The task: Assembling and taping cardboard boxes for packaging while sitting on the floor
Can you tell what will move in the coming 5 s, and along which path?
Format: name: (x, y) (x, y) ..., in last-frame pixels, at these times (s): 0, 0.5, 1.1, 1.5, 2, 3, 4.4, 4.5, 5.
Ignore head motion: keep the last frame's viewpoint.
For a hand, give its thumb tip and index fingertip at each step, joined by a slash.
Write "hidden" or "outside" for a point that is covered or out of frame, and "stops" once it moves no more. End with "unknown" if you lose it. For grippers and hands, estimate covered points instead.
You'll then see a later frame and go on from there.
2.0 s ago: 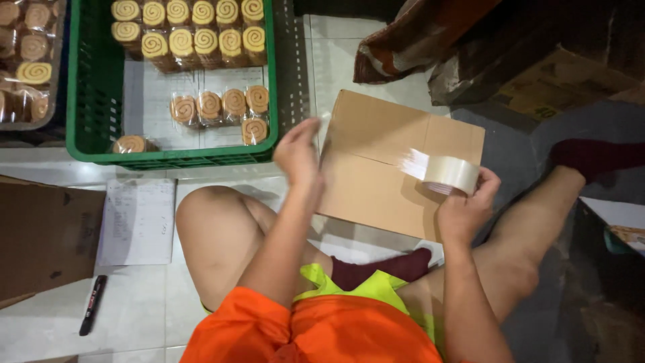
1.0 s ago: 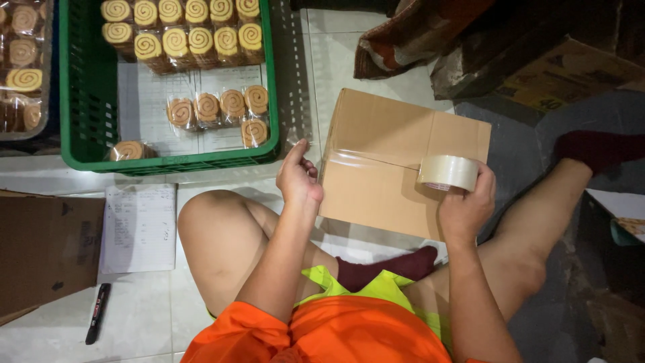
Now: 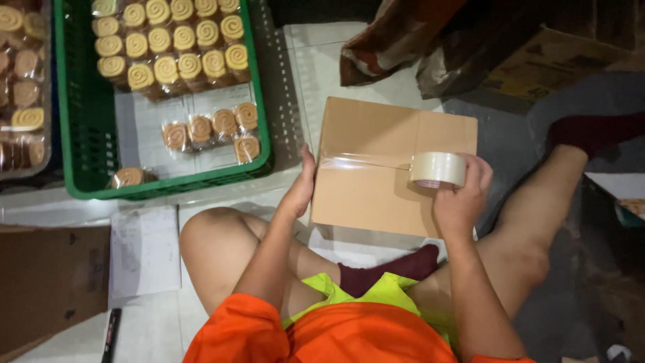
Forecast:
brown cardboard box: (393, 167) (393, 167) (393, 167) (393, 167) (393, 167) (393, 164) (349, 121) stops
roll of clear packing tape: (437, 170) (437, 167) (501, 183) (500, 182) (492, 183) (492, 189) (365, 228) (365, 225) (369, 235)
red utility knife: hidden (477, 218) (477, 218) (477, 218) (477, 218) (477, 218) (450, 210) (442, 217) (400, 205)
left hand: (313, 146)/(312, 137) (377, 206)/(383, 130) (378, 208)/(378, 135) (373, 207)/(379, 134) (373, 209)/(377, 135) (467, 249)/(452, 176) (360, 205)/(361, 204) (360, 204)/(361, 203) (357, 214)/(357, 216)
right hand: (449, 177)/(461, 158) (445, 194)/(452, 152) (483, 179)/(503, 181) (483, 178)/(503, 179) (479, 178)/(492, 176) (464, 184)/(470, 116) (439, 209)/(450, 202) (432, 217)/(435, 210) (392, 210)/(396, 205)

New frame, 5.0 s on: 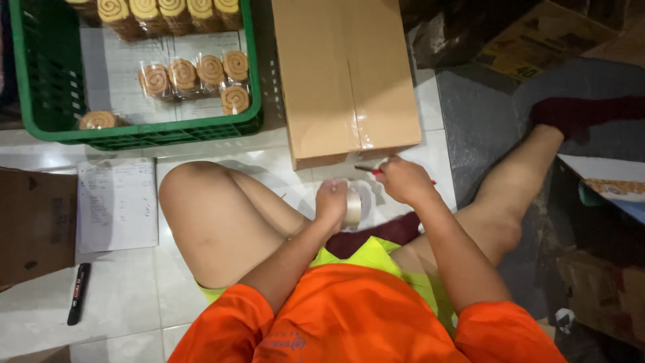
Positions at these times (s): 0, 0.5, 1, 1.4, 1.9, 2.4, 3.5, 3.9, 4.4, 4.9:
brown cardboard box: (347, 76) (347, 76) (371, 107) (387, 92) stops
roll of clear packing tape: (355, 203) (251, 127) (336, 184) (369, 187) (341, 198) (339, 190) (338, 192) (341, 194) (345, 195) (345, 179)
red utility knife: (388, 174) (430, 180) (430, 180) (430, 180) (430, 180) (430, 180) (416, 189) (438, 216) (354, 214) (342, 210)
left hand: (345, 181)/(344, 183) (281, 129)/(245, 114) (367, 200)/(348, 168) (398, 218)/(397, 164) (375, 186)/(367, 176) (371, 179)/(365, 183) (361, 168)/(358, 175) (366, 170)/(360, 175) (368, 168)/(364, 175) (373, 155)/(372, 162)
right hand: (379, 179)/(383, 175) (360, 182)/(349, 166) (459, 152)/(455, 133) (390, 181)/(398, 176) (430, 116)/(440, 116) (432, 114)/(442, 113) (415, 197)/(413, 186) (442, 188)/(435, 191) (362, 221)/(367, 212) (339, 209)/(344, 196)

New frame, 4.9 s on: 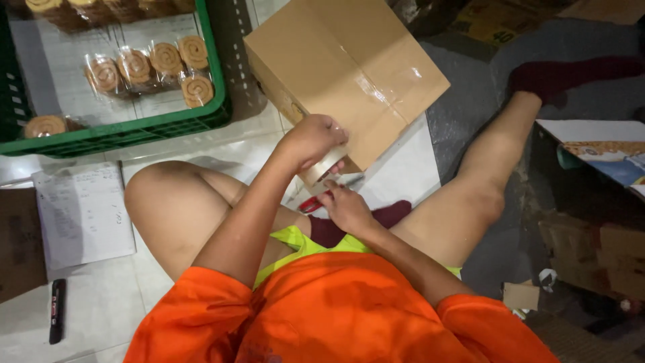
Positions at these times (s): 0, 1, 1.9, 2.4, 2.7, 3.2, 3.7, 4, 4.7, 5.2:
brown cardboard box: (346, 73) (346, 73) (346, 73) (337, 68) (360, 105) (355, 118) stops
roll of clear packing tape: (322, 166) (329, 161) (326, 155) (254, 69) (294, 108) (333, 158) (283, 173) stops
red utility knife: (324, 197) (397, 133) (385, 121) (384, 109) (409, 132) (373, 118) (358, 24) (360, 30) (355, 31) (350, 109)
left hand: (349, 139)/(349, 146) (347, 134)/(345, 137) (337, 132)/(329, 131) (277, 56)/(244, 37) (324, 111)/(307, 78) (358, 181)/(345, 138) (303, 152)/(302, 143) (295, 137)/(303, 145) (295, 131)/(303, 140) (292, 130)/(304, 140)
right hand: (321, 196)/(325, 182) (403, 146)/(402, 140) (372, 128)/(371, 119) (371, 121)/(369, 107) (396, 151)/(390, 139) (343, 136)/(352, 130) (338, 54)/(346, 48) (339, 59)/(350, 50) (329, 57)/(380, 0) (348, 127)/(347, 116)

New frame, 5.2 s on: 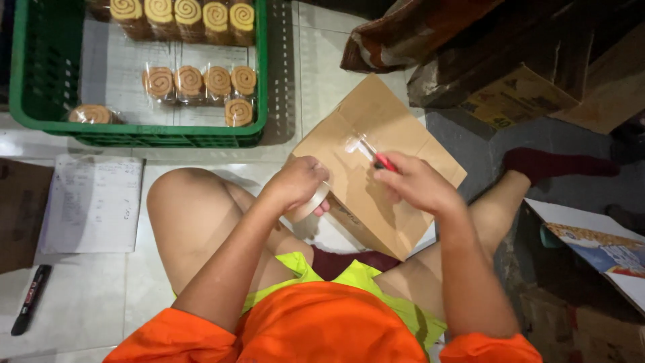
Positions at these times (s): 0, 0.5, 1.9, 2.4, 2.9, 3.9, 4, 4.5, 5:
roll of clear packing tape: (307, 202) (302, 203) (313, 228) (214, 248) hidden hidden hidden hidden hidden
red utility knife: (382, 160) (367, 184) (379, 196) (388, 195) (403, 184) (479, 163) (449, 174) (457, 155) (459, 150)
left hand: (324, 168)/(330, 178) (325, 178)/(325, 181) (329, 237)/(326, 215) (238, 256)/(194, 206) unknown
right hand: (374, 175)/(373, 165) (368, 196)/(370, 189) (337, 216)/(343, 208) (364, 193)/(361, 171) (387, 176)/(377, 160) (460, 160)/(479, 155) (430, 169)/(465, 162) (426, 146)/(463, 160) (443, 139)/(456, 158)

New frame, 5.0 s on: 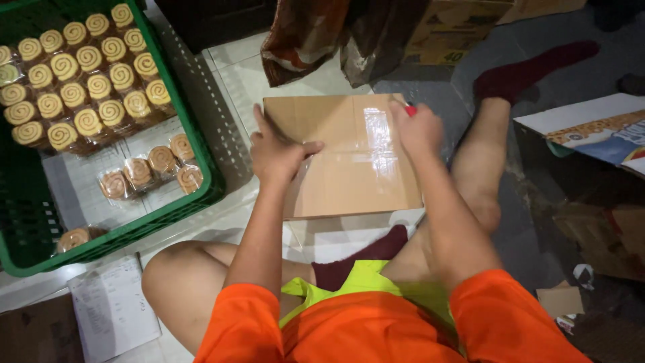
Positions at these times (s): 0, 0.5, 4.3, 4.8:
brown cardboard box: (341, 161) (333, 123) (307, 132) (307, 132)
red utility knife: (410, 111) (433, 179) hidden hidden
left hand: (325, 150)/(255, 108) (184, 177)/(208, 142) (370, 123)/(341, 84) (366, 114)/(334, 78)
right hand: (387, 108)/(413, 119) (460, 129)/(441, 132) unknown

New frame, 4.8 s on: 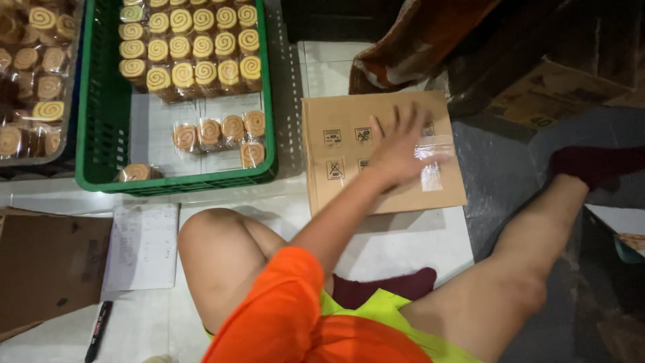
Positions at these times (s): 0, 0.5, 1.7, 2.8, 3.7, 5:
brown cardboard box: (383, 154) (383, 154) (383, 154) (383, 154) (395, 167) (384, 138)
red utility knife: hidden (420, 149) (366, 110) (380, 183) (437, 237) (382, 105)
left hand: (443, 156)/(422, 111) (372, 134)/(356, 101) (356, 135)/(351, 107) (354, 133)/(348, 104) (350, 128)/(325, 92) (383, 191)/(358, 114)
right hand: (565, 330)/(588, 303) (419, 171)/(430, 144) (361, 136)/(372, 101) (386, 198)/(384, 176) (446, 258)/(443, 240) (387, 133)/(386, 96)

